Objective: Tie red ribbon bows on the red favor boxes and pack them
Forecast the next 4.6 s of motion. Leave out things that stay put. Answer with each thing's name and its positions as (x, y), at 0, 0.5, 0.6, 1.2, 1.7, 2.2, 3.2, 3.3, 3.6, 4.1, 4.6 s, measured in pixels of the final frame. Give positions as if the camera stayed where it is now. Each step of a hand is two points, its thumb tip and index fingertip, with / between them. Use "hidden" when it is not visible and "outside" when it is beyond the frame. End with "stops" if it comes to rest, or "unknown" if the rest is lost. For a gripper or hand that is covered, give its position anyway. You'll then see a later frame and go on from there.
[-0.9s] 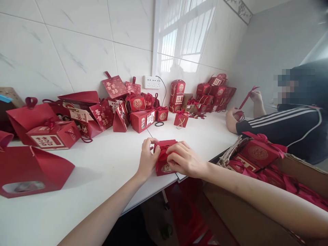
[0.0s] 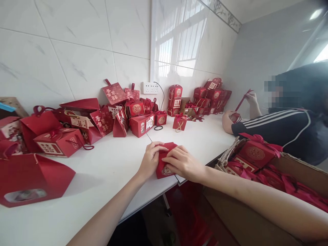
small red favor box with ribbon bow: (166, 161) (166, 163) (166, 163) (167, 164) (165, 169) (169, 154) (169, 156) (169, 154) (169, 153) (169, 155) (169, 152)
left hand: (158, 150)/(168, 152) (164, 151)/(169, 155) (167, 152)/(168, 155) (168, 156)/(169, 156) (159, 156)/(155, 147) (162, 150)/(157, 148) (158, 147)/(154, 151) (158, 147)/(154, 150) (157, 147)/(153, 147) (157, 146)/(155, 150) (157, 146)/(155, 151)
right hand: (167, 163)/(163, 161) (170, 168)/(169, 171) (168, 170)/(168, 174) (174, 165)/(172, 161) (171, 177)/(166, 145) (174, 167)/(172, 137) (174, 167)/(172, 137) (175, 167)/(172, 137) (174, 167)/(173, 136) (174, 167)/(173, 139) (173, 166)/(172, 139)

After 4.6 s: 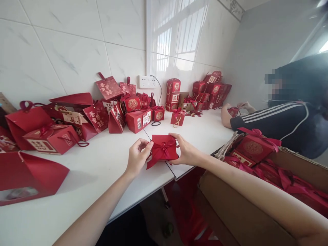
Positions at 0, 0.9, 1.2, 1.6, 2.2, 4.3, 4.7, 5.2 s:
small red favor box with ribbon bow: (164, 149) (165, 148) (173, 142) (210, 147) (292, 192) hidden hidden hidden
left hand: (152, 144)/(150, 148) (157, 152)/(155, 153) (146, 144)/(146, 149) (151, 148)/(150, 152) (160, 152)/(157, 155) (164, 154)/(165, 155) (140, 163)/(143, 163) (139, 167)/(141, 167)
right hand: (169, 164)/(168, 136) (170, 160)/(170, 132) (179, 152)/(179, 126) (228, 140)/(216, 144) (292, 223)/outside unknown

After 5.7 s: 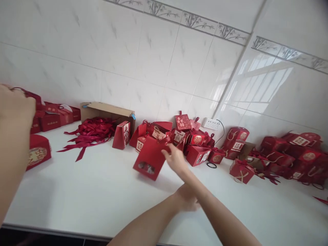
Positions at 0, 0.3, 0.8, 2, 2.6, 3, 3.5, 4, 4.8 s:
red gable gift box with clear window and strap: (151, 158) (194, 164) (187, 176) (188, 180) (190, 183) stops
right hand: (164, 150)/(164, 148) (205, 155)/(203, 152) (196, 164)/(196, 162) (196, 165)/(193, 166) (197, 166)/(194, 167) stops

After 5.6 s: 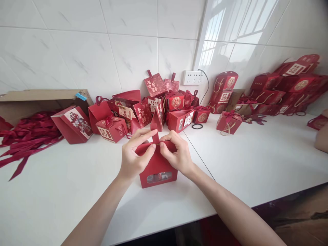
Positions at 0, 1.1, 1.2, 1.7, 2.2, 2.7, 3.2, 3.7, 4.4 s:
red gable gift box with clear window and strap: (158, 166) (158, 165) (161, 154) (165, 140) (170, 137) (172, 139) (164, 137) (164, 132) (168, 138)
left hand: (154, 144)/(158, 131) (151, 144)/(149, 124) (149, 144)/(138, 118) (162, 150)/(150, 130) (152, 145)/(148, 135) (165, 155)/(156, 139) (154, 146)/(157, 142) (154, 145)/(153, 135) (166, 155)/(161, 140)
right hand: (162, 143)/(161, 145) (165, 140)/(162, 141) (175, 132)/(172, 132) (181, 128)/(178, 127) (187, 130)/(197, 115) (192, 130)/(199, 111) (189, 128)/(191, 111) (183, 125)/(182, 116) (183, 133)/(180, 137)

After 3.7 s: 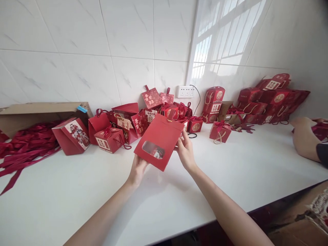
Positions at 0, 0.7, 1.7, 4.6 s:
red gable gift box with clear window and strap: (160, 142) (164, 148) (164, 146) outside
left hand: (151, 154)/(149, 145) (162, 164)/(157, 150) (157, 157)/(150, 146) unknown
right hand: (176, 136)/(175, 127) (176, 142)/(174, 146) (171, 142)/(169, 142) unknown

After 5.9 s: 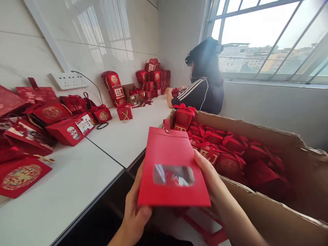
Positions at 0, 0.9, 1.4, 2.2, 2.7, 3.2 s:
red gable gift box with clear window and strap: (172, 167) (184, 136) (221, 130) (219, 150) (212, 152) (216, 158)
left hand: (146, 202)/(150, 166) (176, 147)/(168, 133) (216, 135)/(211, 129) (203, 130)/(201, 135) (197, 131)/(196, 137) (199, 137)/(196, 140)
right hand: (192, 152)/(179, 152) (220, 182)/(208, 143) (248, 154)/(248, 132) (240, 142)/(226, 153) (235, 143)/(223, 162) (247, 172)/(226, 152)

